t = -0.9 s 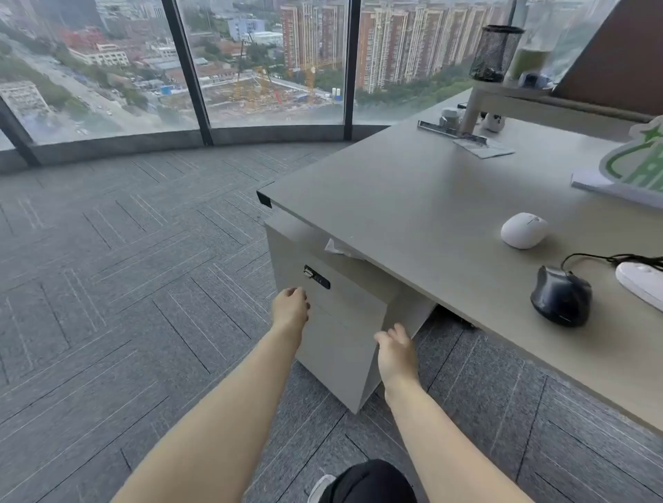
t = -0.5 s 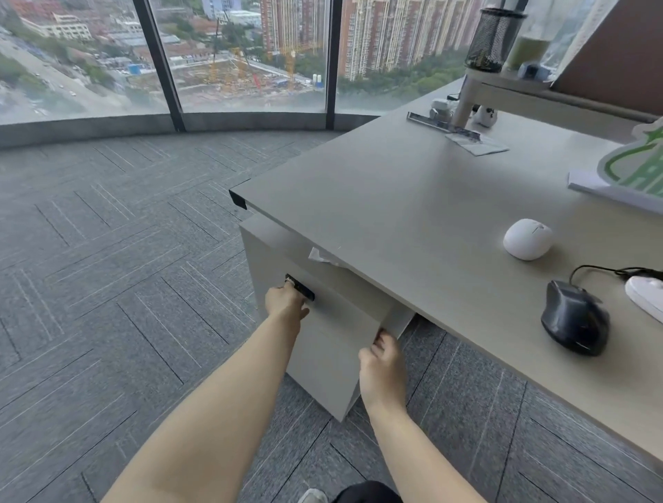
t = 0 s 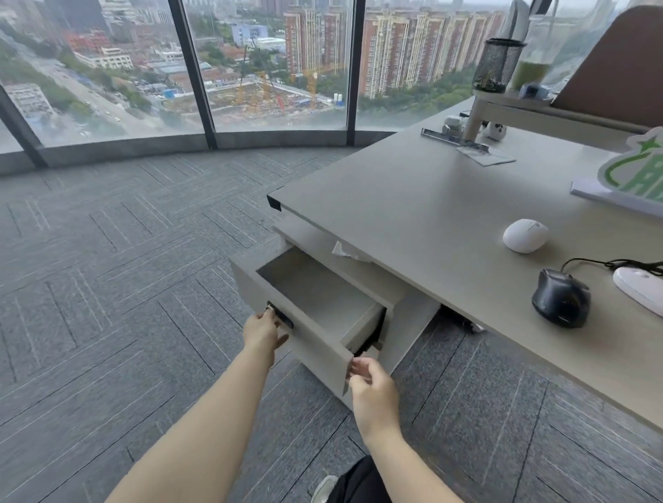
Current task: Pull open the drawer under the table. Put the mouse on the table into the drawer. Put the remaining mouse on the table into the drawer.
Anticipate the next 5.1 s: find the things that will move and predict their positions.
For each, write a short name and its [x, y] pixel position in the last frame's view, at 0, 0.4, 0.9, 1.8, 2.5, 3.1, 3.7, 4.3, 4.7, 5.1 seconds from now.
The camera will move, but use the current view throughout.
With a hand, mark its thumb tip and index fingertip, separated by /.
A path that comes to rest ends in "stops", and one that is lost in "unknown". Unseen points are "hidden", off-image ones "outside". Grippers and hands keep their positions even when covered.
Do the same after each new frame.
beige cabinet drawer: [309, 301] [274, 346] [278, 335] stops
rounded white wireless mouse: [525, 235] [525, 235] [525, 235] [531, 232] [277, 227] [243, 326] [241, 331] stops
bulky black wired mouse: [561, 298] [561, 298] [561, 298] [568, 285] [438, 213] [306, 317] [321, 330] stops
flat white wireless mouse: [641, 288] [641, 288] [641, 288] [641, 288] [641, 288] [641, 288] [641, 288] [641, 288] [629, 281] [576, 260]
left hand: [272, 312]/[273, 316] [193, 375]/[198, 372] [174, 349]/[180, 334] [539, 242]/[529, 226] [290, 237]/[265, 221] [245, 328]/[235, 323] [280, 289]/[277, 284] outside/[660, 278] outside [614, 283]/[608, 254]
right hand: [355, 380]/[345, 364] [286, 468]/[265, 472] [336, 422]/[315, 415] [558, 291]/[568, 267] [424, 226]/[429, 183] [302, 322]/[302, 304] [326, 294]/[322, 280] outside outside outside

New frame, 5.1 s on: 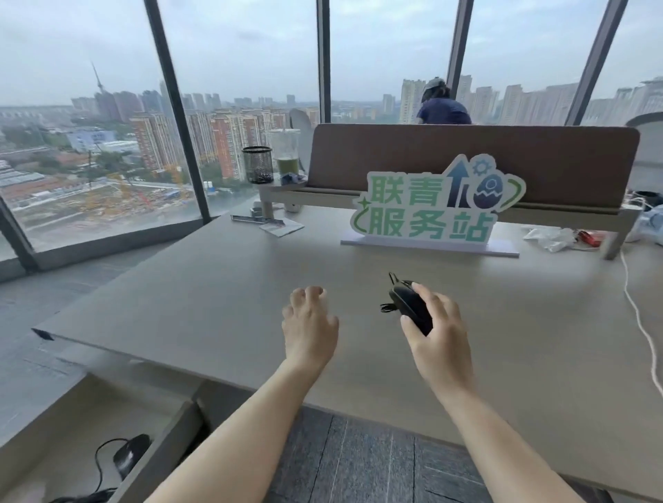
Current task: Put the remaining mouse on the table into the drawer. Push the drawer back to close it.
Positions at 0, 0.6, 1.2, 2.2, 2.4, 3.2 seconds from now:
beige cabinet drawer: [88, 446] [88, 446] [88, 446] outside outside [101, 433]
flat white wireless mouse: [314, 303] outside outside outside outside hidden
slim black wired mouse: [412, 307] [57, 427] outside outside stops
left hand: [324, 316]/[320, 295] outside outside outside outside [40, 476]/[77, 458]
right hand: [405, 320]/[412, 287] [48, 443]/[50, 402] outside outside outside [125, 491]/[174, 445]

